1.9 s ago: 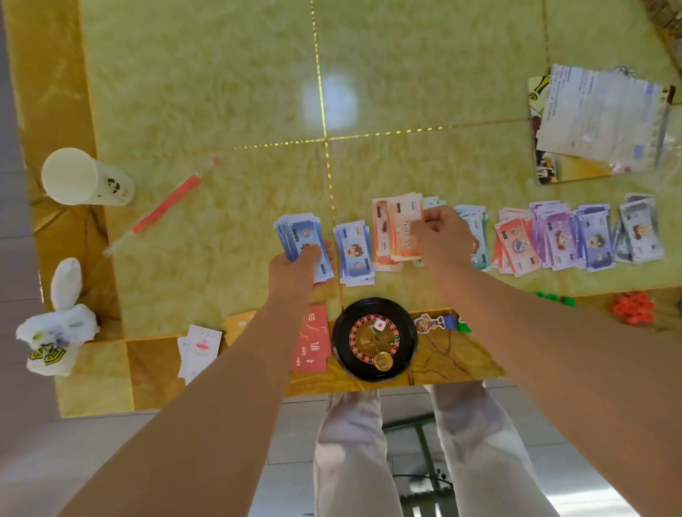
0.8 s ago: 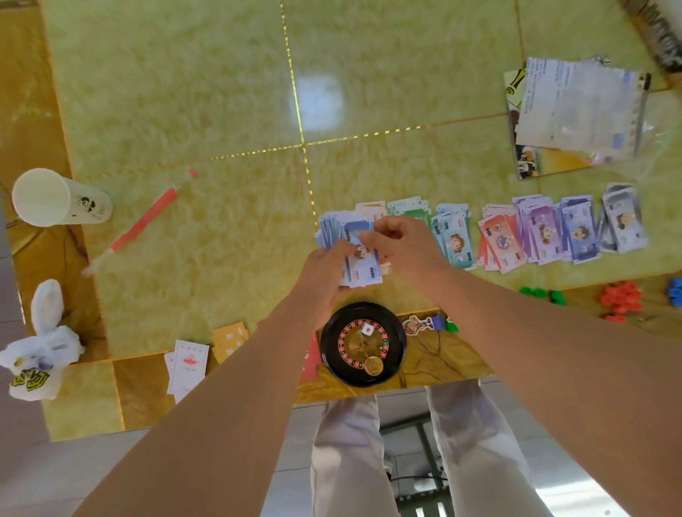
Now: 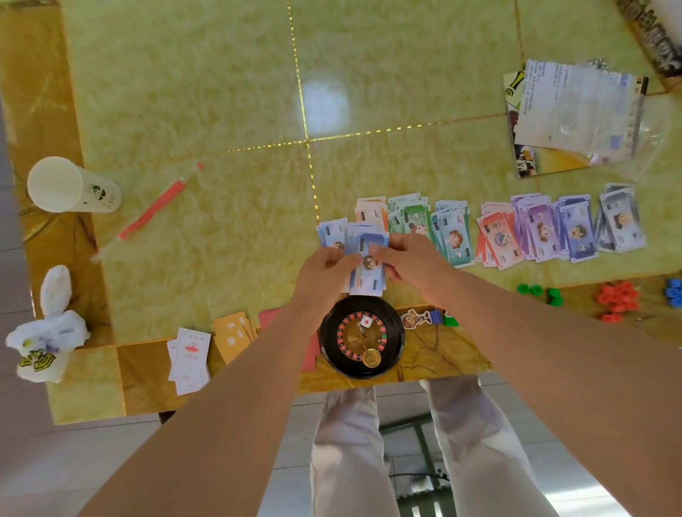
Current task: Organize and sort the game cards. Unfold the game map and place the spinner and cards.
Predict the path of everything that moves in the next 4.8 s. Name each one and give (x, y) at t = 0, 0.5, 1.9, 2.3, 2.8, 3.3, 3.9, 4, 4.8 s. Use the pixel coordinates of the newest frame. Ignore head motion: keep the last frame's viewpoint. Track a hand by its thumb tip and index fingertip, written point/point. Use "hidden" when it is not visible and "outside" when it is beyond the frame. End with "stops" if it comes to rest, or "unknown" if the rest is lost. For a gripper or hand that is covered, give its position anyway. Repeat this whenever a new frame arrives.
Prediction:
stack of blue play money: (367, 261) (337, 251) (312, 246) stops
instruction sheet with clear plastic sleeve: (580, 111) (580, 111) (580, 111) (580, 111) (580, 111) (588, 121) (594, 117) (584, 118) (603, 111)
left hand: (354, 255)/(355, 260) (327, 252)/(320, 254) (525, 183)/(528, 149) (572, 187)/(579, 178) (574, 142)/(568, 117) (558, 126)/(529, 107) (557, 122)/(544, 110) (556, 119)/(536, 115) (563, 104)/(553, 102)
right hand: (369, 250)/(368, 257) (377, 247)/(367, 234) (582, 177)/(584, 138) (638, 163)/(619, 151) outside (609, 146)/(667, 107) (617, 126)/(669, 92) (620, 129)/(668, 91) (636, 111)/(662, 107)

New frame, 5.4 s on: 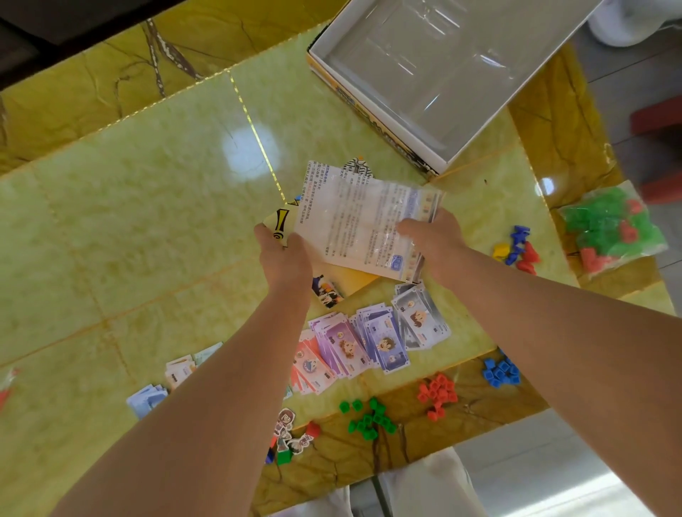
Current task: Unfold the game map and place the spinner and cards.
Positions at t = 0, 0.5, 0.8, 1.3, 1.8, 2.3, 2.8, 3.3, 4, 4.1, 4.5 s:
instruction sheet with clear plastic sleeve: (365, 221) (346, 219) (343, 222) (379, 257) (493, 235) (556, 212) (563, 211) (563, 204) stops
colorful foldable game map: (335, 272) (314, 281) (309, 284) (328, 313) (443, 281) (467, 255) (474, 259) (403, 268) (177, 276) (145, 259) (139, 280)
left hand: (288, 241)/(284, 231) (270, 239)/(261, 226) (297, 286)/(294, 285) (312, 306)/(315, 310) (419, 287)/(423, 310) (436, 270)/(431, 278) (432, 278)/(440, 292) (369, 312)/(351, 281) (111, 331)/(108, 325) (86, 329)/(76, 331) (49, 335)/(57, 345)
right hand: (399, 225)/(406, 217) (375, 229)/(388, 221) (383, 245)/(390, 243) (446, 302)/(426, 301) (568, 270)/(579, 295) (602, 253)/(600, 270) (564, 261)/(553, 279) (444, 273)/(444, 240) (220, 269)/(263, 233) (211, 252)/(265, 239) (201, 253)/(178, 276)

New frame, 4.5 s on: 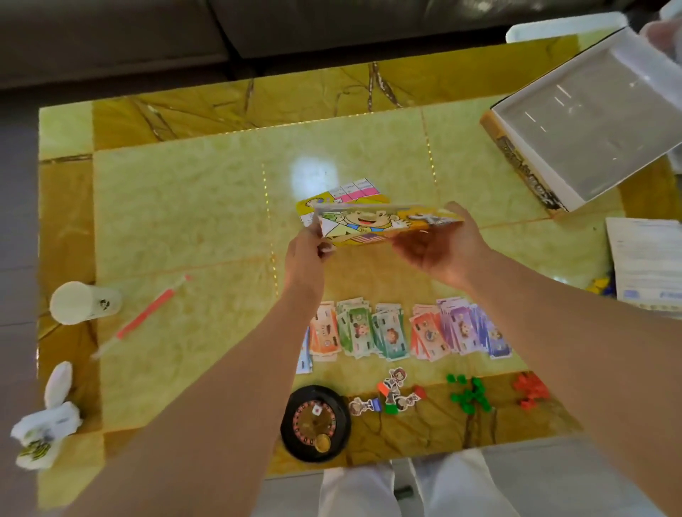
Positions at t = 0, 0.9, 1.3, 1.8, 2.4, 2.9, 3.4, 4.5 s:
colorful foldable game map: (373, 217) (334, 206) (315, 156) (342, 160) (374, 156) (358, 181) (349, 189) (372, 137)
left hand: (312, 234)/(328, 240) (370, 201)/(377, 204) (385, 198)/(382, 202) (398, 237)/(401, 230) (323, 230)/(331, 229) (310, 192)/(320, 195) (314, 171)/(316, 180) (394, 222)/(440, 274)
right hand: (433, 208)/(405, 221) (370, 243)/(388, 214) (392, 222)/(392, 206) (400, 222)/(410, 214) (429, 197)/(459, 174) (435, 178)/(451, 152) (409, 238)/(411, 237) (421, 164)/(403, 152)

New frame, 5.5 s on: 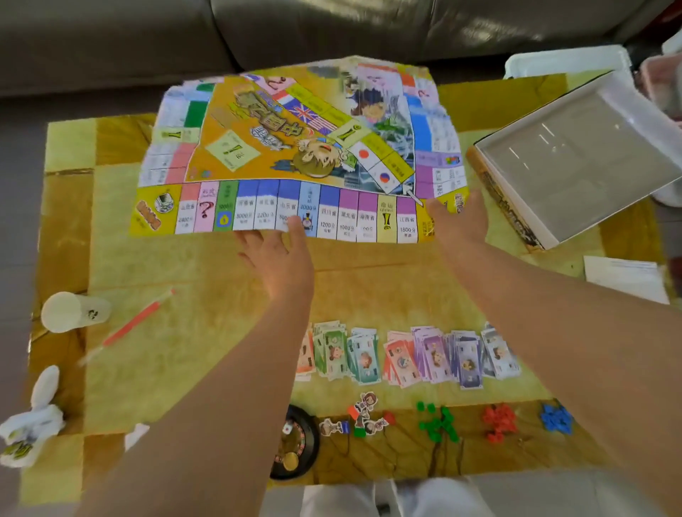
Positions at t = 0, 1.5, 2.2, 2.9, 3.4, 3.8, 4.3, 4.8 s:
colorful foldable game map: (304, 144) (325, 195) (323, 199) stops
left hand: (295, 216)/(282, 208) (288, 269)/(281, 249) (268, 277)/(265, 255) (304, 289)/(300, 272) (336, 355)/(339, 345) (326, 371)/(330, 341) (310, 376)/(317, 354) (265, 383)/(267, 354)
right hand: (435, 193)/(451, 188) (357, 256)/(365, 234) (323, 260)/(332, 245) (370, 274)/(369, 260) (413, 342)/(402, 341) (365, 370)/(355, 343) (372, 365)/(364, 354) (330, 379)/(323, 356)

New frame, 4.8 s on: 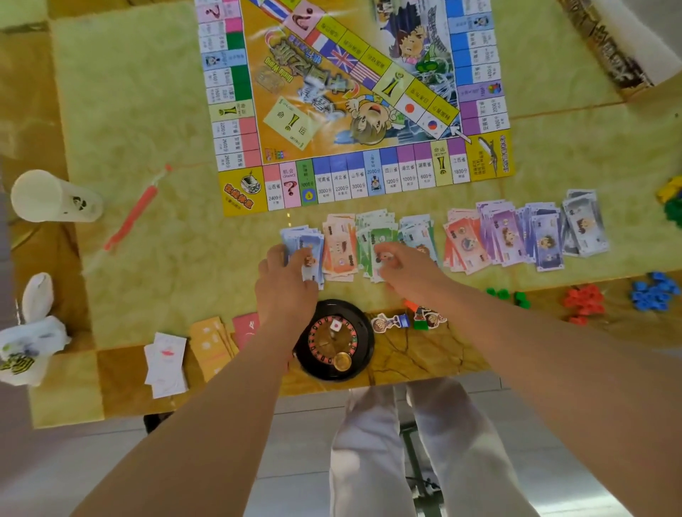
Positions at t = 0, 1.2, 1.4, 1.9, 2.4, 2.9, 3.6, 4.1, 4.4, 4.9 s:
black roulette spinner: (334, 340) (335, 337) (328, 337) (316, 269) (356, 152) (347, 63) (343, 60) (341, 53) stops
small white die: (336, 325) (336, 325) (336, 325) (336, 325) (336, 325) (336, 325) (336, 325) (360, 66) (354, 102) (350, 127)
gold coin: (342, 361) (342, 361) (342, 361) (342, 361) (342, 361) (342, 361) (342, 361) (342, 361) (342, 361) (323, 93)
left hand: (305, 275)/(303, 245) (298, 355)/(287, 355) (293, 353)/(286, 359) (265, 263)/(269, 268) (304, 192)/(300, 177) (299, 129)/(294, 89) (291, 115)/(293, 96) (306, 98)/(301, 79) (308, 98)/(298, 75) (318, 61)/(311, 40)
right hand: (385, 264)/(371, 243) (344, 305)/(349, 300) (341, 304)/(347, 301) (349, 247)/(355, 257) (392, 147)/(396, 161) (383, 74)/(384, 79) (367, 69)/(383, 76) (352, 58)/(362, 50) (343, 93)/(360, 93) (379, 61)/(393, 60)

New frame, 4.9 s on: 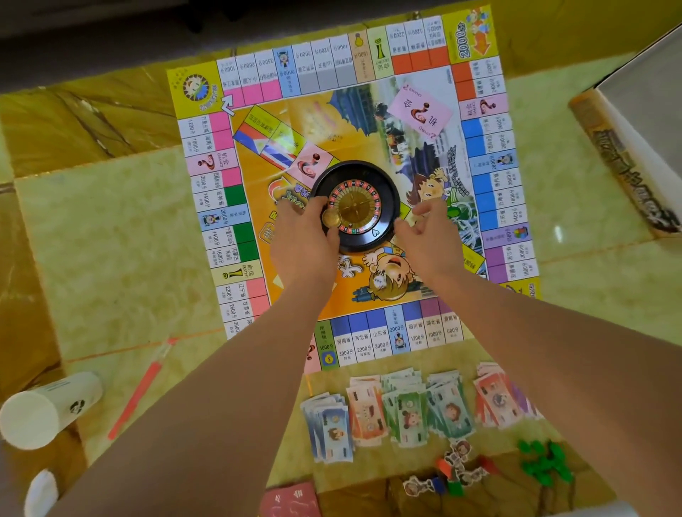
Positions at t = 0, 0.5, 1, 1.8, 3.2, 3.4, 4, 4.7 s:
gold coin: (331, 219) (348, 240) (368, 266) (554, 297) (570, 297) (570, 297) (570, 297) hidden
left hand: (332, 222)/(322, 197) (330, 215)/(323, 214) (371, 286)/(368, 287) (461, 321)/(467, 310) (369, 286)/(353, 277) (363, 331)/(362, 326) (272, 443)/(272, 408) outside/(246, 504)
right hand: (398, 217)/(412, 211) (388, 213)/(404, 207) (380, 276)/(381, 280) (572, 302)/(573, 304) (435, 278)/(426, 258) (419, 320)/(418, 324) (321, 427)/(306, 407) outside/(272, 474)

